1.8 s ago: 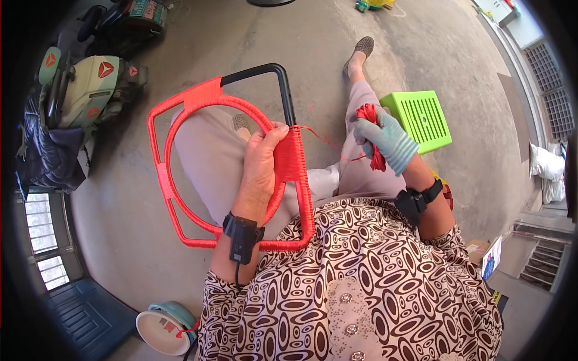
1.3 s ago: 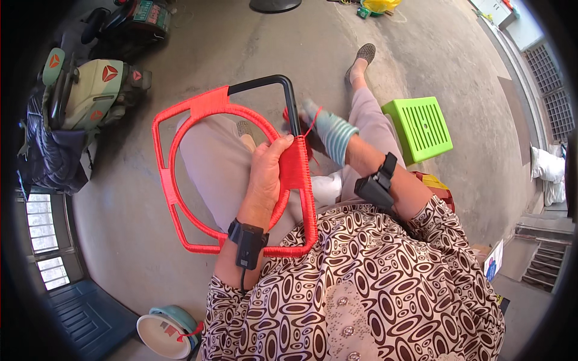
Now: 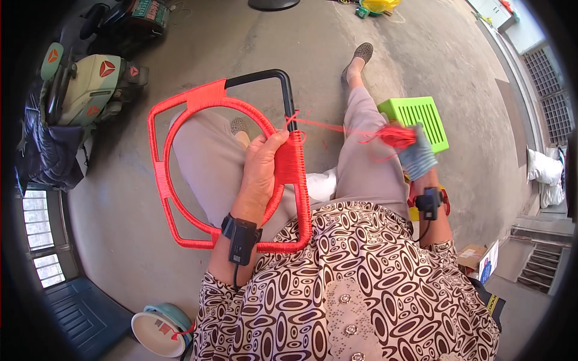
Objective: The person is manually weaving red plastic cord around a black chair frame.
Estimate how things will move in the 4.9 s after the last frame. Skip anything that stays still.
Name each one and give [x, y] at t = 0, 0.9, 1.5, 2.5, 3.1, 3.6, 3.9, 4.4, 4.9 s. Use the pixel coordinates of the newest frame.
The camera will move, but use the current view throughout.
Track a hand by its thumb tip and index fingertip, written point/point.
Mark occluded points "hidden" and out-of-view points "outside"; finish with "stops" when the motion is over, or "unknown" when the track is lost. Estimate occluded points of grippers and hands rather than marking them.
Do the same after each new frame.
bundle of red plastic cord: [396, 136] [341, 137] [359, 81] [364, 94] [357, 139] [336, 144] [356, 149] [291, 130] [292, 110]
left hand: [285, 133]/[285, 130] [289, 132]/[292, 132] [288, 131]/[283, 124] [287, 131]/[287, 130] [288, 131]/[289, 118] [287, 130]/[287, 129] [285, 129]/[284, 126] stops
right hand: [413, 125]/[403, 127] [343, 102]/[338, 119] [354, 86]/[359, 74] [396, 87]/[386, 80] [343, 119]/[332, 113] [313, 136]/[314, 138] [347, 130]/[339, 134] [299, 94]/[287, 98] [298, 107]/[297, 98]

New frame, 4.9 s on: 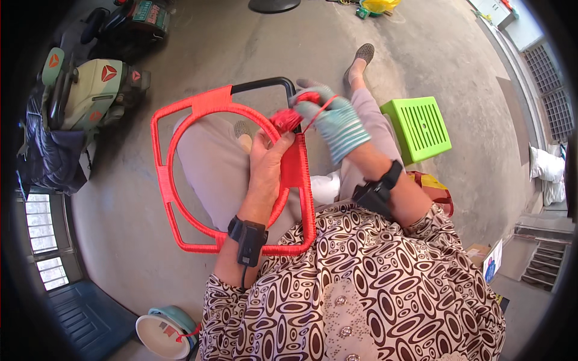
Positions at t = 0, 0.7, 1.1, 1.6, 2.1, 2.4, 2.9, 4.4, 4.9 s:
bundle of red plastic cord: [291, 116] [354, 142] [340, 140] [346, 135] [402, 115] [285, 92] [271, 115] [321, 144] [408, 125]
right hand: [297, 113]/[296, 104] [344, 118]/[334, 114] [328, 117]/[322, 124] [348, 97]/[346, 110] [409, 96]/[402, 95] [310, 94]/[303, 78] [311, 108]/[313, 107] [292, 135]/[297, 146] [425, 98]/[413, 100]

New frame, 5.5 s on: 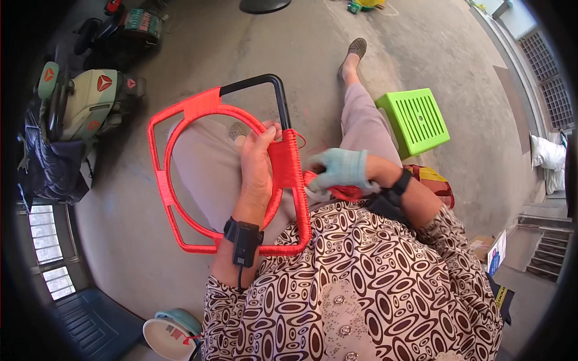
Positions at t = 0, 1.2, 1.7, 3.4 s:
bundle of red plastic cord: [336, 188] [414, 133] [327, 136] [345, 140]
left hand: [271, 128]/[273, 124] [276, 130]/[280, 129] [282, 132]/[280, 128] [291, 129]/[290, 138]
right hand: [314, 177]/[310, 171] [418, 116]/[418, 119] [313, 119]/[305, 115] [338, 108]/[333, 122]

